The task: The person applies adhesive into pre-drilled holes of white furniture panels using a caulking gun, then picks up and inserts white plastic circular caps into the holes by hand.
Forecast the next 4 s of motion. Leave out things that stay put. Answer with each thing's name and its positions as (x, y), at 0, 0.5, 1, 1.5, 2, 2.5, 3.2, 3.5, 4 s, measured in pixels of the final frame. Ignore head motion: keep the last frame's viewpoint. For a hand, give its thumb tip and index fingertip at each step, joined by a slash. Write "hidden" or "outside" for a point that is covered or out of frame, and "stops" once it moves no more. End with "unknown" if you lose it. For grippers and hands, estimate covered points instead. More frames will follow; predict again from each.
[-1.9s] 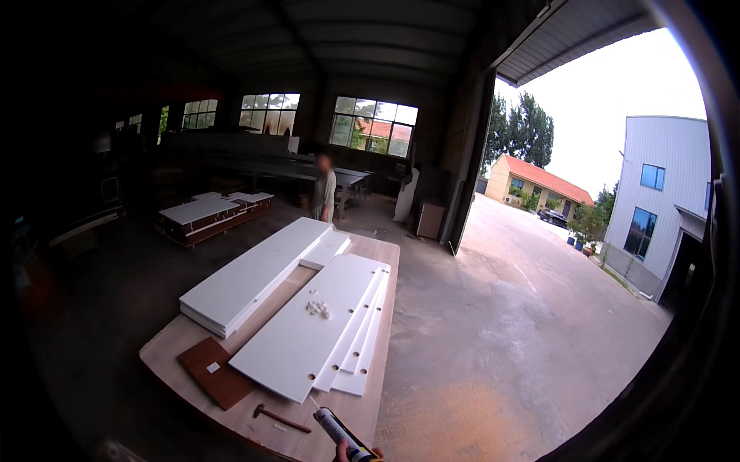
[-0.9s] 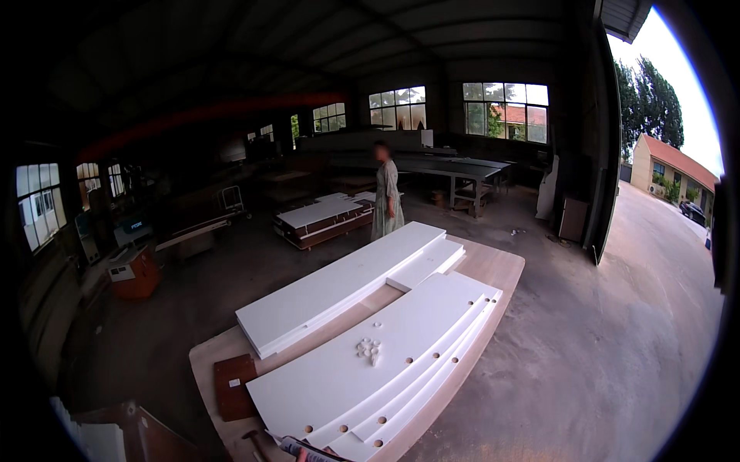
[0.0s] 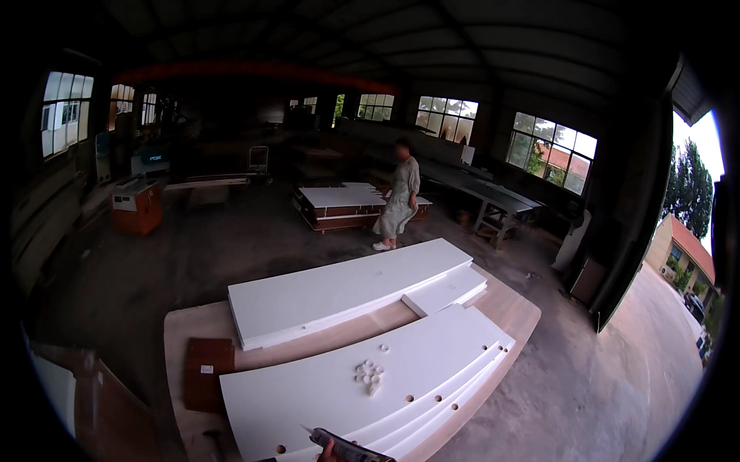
caulking gun: (349, 449) (381, 450) (350, 461) (350, 458) (354, 458) outside outside outside outside
left hand: (332, 439)/(348, 440) (333, 436)/(348, 436) (309, 452)/(324, 451) (309, 451)/(325, 450) (316, 449)/(332, 448) (358, 455)/(370, 453) (355, 457)/(368, 454) (400, 451)/(409, 456) (406, 456)/(413, 461)

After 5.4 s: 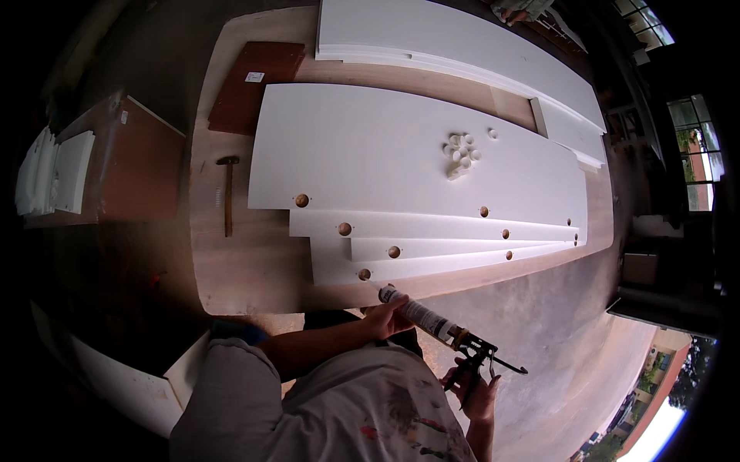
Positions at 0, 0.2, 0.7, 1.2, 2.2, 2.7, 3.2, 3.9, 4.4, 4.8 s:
caulking gun: (445, 330) (447, 317) (519, 301) (548, 281) (560, 261) (559, 284) (556, 283) (602, 310) (572, 340) (557, 316)
left hand: (408, 294)/(414, 303) (405, 287)/(412, 293) (498, 277)/(497, 273) (526, 244)/(526, 249) (530, 231)/(534, 237) (536, 251)/(535, 259) (528, 252)/(528, 258) (545, 271)/(542, 271) (515, 265)/(508, 267) (527, 268)/(529, 279)
right hand: (501, 371)/(462, 360) (502, 353)/(466, 345) (543, 348)/(532, 331) (565, 315)/(551, 321) (580, 292)/(568, 287) (573, 309)/(565, 315) (583, 320)/(566, 311) (608, 351)/(605, 334) (569, 363)/(570, 357) (576, 340)/(566, 338)

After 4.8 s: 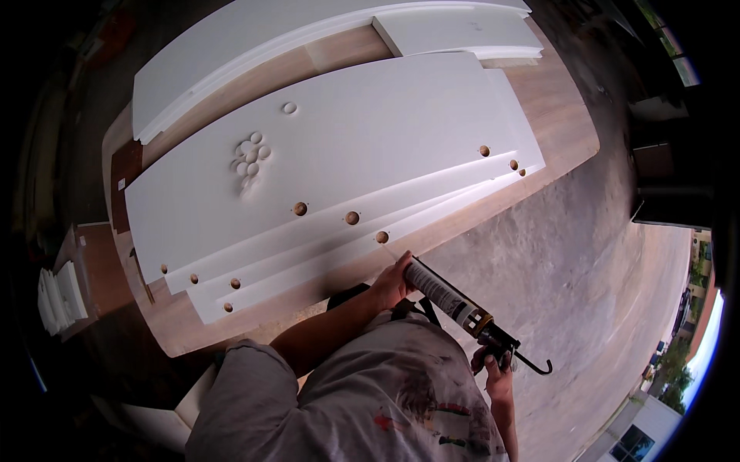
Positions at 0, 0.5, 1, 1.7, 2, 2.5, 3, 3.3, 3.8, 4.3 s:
caulking gun: (466, 313) (462, 300) (466, 270) (556, 211) (562, 199) (559, 175) (527, 162) (548, 182) (576, 211) (580, 214)
left hand: (411, 252)/(423, 263) (407, 243)/(418, 253) (397, 238)/(409, 246) (511, 164)/(514, 171) (510, 158)/(513, 164) (506, 157)/(512, 161) (534, 163)/(535, 162) (542, 171)/(541, 170) (545, 174)/(544, 178) (537, 180)/(538, 184)
right hand: (492, 355)/(484, 345) (481, 335)/(479, 327) (527, 295)/(495, 305) (578, 245)/(572, 238) (583, 226)/(578, 223) (611, 197)/(588, 205) (597, 213)/(590, 204) (600, 208)/(593, 205) (606, 227)/(598, 234) (603, 239)/(597, 247)

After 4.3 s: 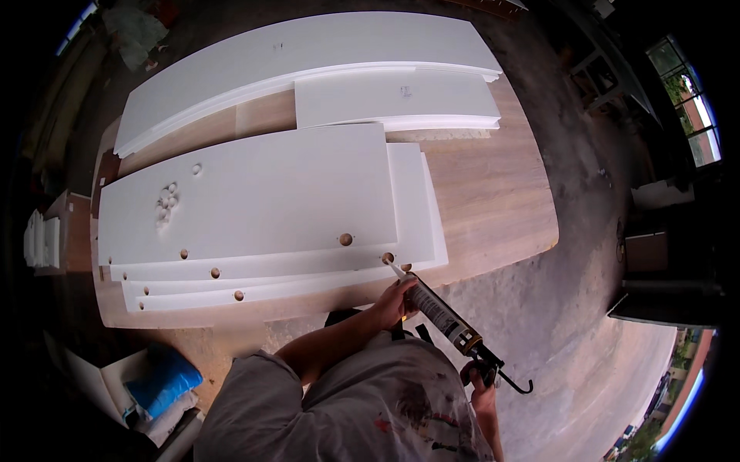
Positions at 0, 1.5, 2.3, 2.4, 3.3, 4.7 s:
caulking gun: (459, 331) (453, 378) (437, 387) (450, 385) (466, 321) (463, 317)
left hand: (416, 280)/(421, 283) (422, 343)/(417, 333) (427, 361)/(420, 349) (431, 355)/(425, 347) (420, 273)/(428, 291) (333, 265)/(341, 272)
right hand: (476, 370)/(469, 374) (464, 411)/(463, 402) (456, 413)/(456, 404) (459, 417)/(460, 407) (479, 374)/(481, 355) (487, 381)/(486, 364)

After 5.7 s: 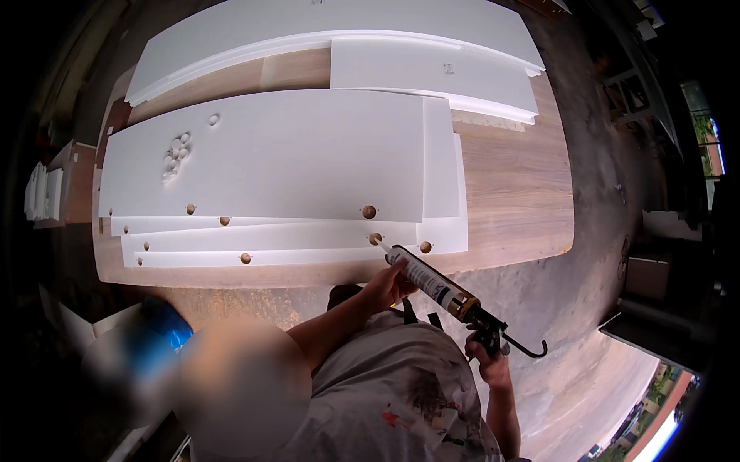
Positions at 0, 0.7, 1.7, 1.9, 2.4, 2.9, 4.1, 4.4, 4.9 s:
caulking gun: (454, 300) (459, 306) (486, 316) (481, 310) (471, 363) outside (78, 341) (54, 296) (51, 217)
left hand: (405, 258)/(418, 264) (409, 264)/(419, 273) (453, 272)/(455, 285) (450, 272)/(452, 287) (463, 289)/(474, 301) (285, 349)/(307, 337) (109, 335)/(104, 330) (79, 300)/(73, 293) (69, 219)/(64, 211)
right hand: (474, 343)/(474, 328) (475, 356)/(476, 351) (484, 364)/(487, 349) (512, 372)/(490, 345) (463, 399)/(480, 380) (348, 404)/(337, 362) (168, 310)/(172, 301) (118, 271)/(121, 264) (118, 254)/(124, 250)

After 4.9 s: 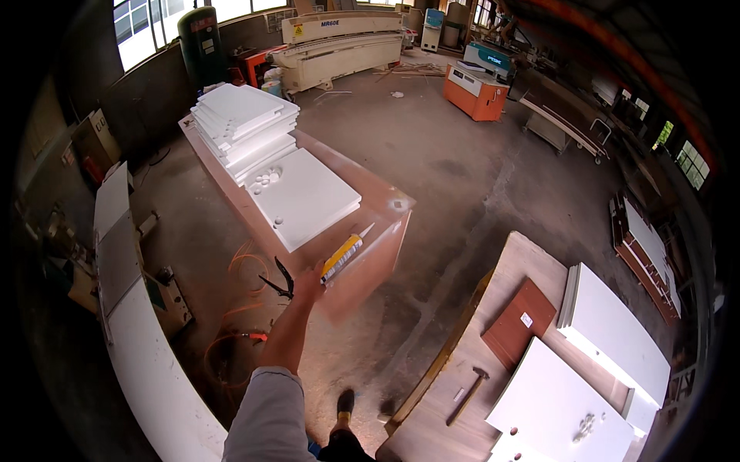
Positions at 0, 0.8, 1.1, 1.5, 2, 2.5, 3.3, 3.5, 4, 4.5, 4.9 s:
caulking gun: (332, 266) (338, 239) stops
white panel with drilled holes: (567, 418) (567, 418) (571, 412) (585, 431) (585, 431) (587, 429) (586, 427) (582, 424) (561, 422) stops
white plastic circular cap: (604, 416) (604, 416) (604, 416) (604, 416) (604, 416) (604, 416) (604, 416) (604, 416) (604, 416) (604, 416) (577, 428)
left hand: (326, 286)/(323, 260) (427, 383)/(432, 367) (469, 389)/(460, 390) (488, 416)/(480, 414) (520, 455)/(523, 442) outside/(579, 460) outside/(578, 461) outside/(573, 458) outside/(569, 454) (591, 416)/(596, 408) (567, 433)/(568, 432)
right hand: (454, 456)/(456, 453) outside outside outside outside outside outside outside outside/(601, 455) (592, 456)/(604, 447) (593, 455)/(604, 447)

